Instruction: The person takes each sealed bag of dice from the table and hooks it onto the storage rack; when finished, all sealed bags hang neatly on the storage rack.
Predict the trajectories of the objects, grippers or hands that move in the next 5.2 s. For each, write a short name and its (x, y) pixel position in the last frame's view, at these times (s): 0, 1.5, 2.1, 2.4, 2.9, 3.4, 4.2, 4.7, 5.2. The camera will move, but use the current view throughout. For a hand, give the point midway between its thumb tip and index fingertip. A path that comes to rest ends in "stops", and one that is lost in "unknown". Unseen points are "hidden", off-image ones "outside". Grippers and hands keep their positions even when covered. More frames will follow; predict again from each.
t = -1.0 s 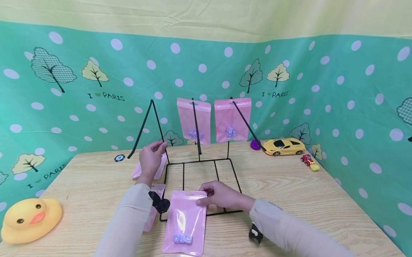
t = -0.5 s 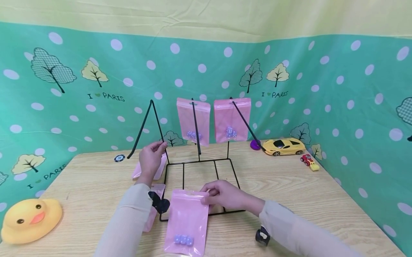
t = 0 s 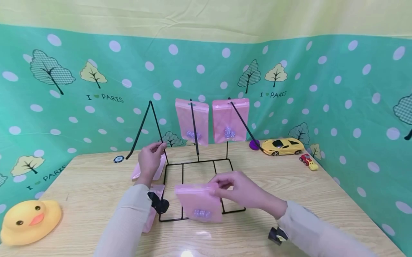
pink sealed bag of dice: (200, 203) (198, 174) (196, 157) (195, 149) (193, 136) (195, 129) (193, 124) stops
right hand: (206, 192) (212, 152) (209, 140) (207, 132) (203, 122) (202, 115) (201, 110) (201, 108) (204, 112)

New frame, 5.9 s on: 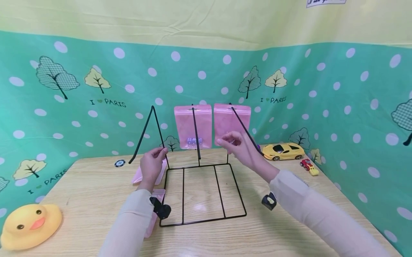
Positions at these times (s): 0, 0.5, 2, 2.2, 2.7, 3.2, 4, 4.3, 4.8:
left hand: (162, 149) (162, 149) (162, 149) (163, 149) (163, 149) (163, 150) (163, 150) (158, 152) (139, 176)
right hand: (216, 142) (227, 162) (225, 156) stops

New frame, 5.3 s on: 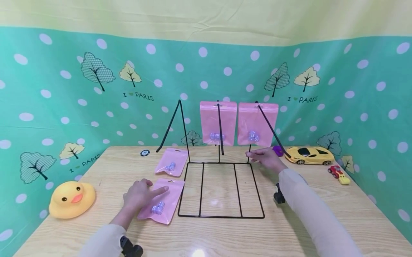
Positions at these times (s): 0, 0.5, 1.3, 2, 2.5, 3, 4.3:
pink sealed bag of dice: (162, 201) (162, 201) (163, 200) (163, 200) (161, 201) (159, 202) (161, 182)
left hand: (154, 189) (157, 194) (158, 195) (157, 193) (154, 188) (155, 185) (136, 168)

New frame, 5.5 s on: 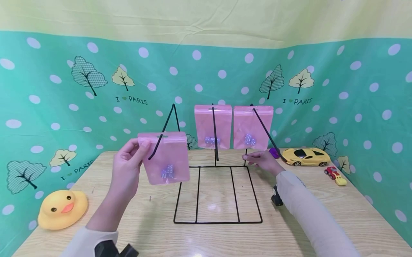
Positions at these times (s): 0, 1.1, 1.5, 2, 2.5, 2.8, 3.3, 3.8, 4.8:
pink sealed bag of dice: (165, 158) (174, 132) (175, 128) stops
left hand: (146, 141) (158, 117) (160, 113) (151, 115) (142, 138) (145, 149) (150, 157) (156, 160) (155, 160)

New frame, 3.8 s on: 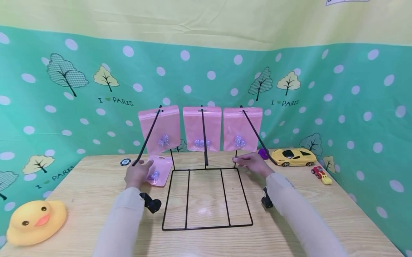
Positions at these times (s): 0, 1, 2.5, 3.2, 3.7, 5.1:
pink sealed bag of dice: (158, 171) (157, 170) (151, 179) (150, 190) (147, 197) (139, 197)
left hand: (143, 164) (142, 164) (137, 167) (135, 176) (128, 185) (114, 179)

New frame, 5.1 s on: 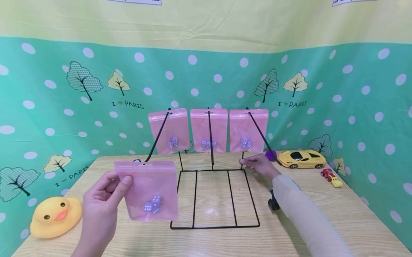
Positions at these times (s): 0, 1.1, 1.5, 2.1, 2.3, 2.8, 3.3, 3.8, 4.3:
pink sealed bag of dice: (149, 191) (158, 167) (162, 154) (167, 142) (168, 140) (169, 136) stops
left hand: (126, 176) (137, 157) (143, 146) (149, 134) (149, 131) (150, 127) (151, 126) (152, 128) (150, 135)

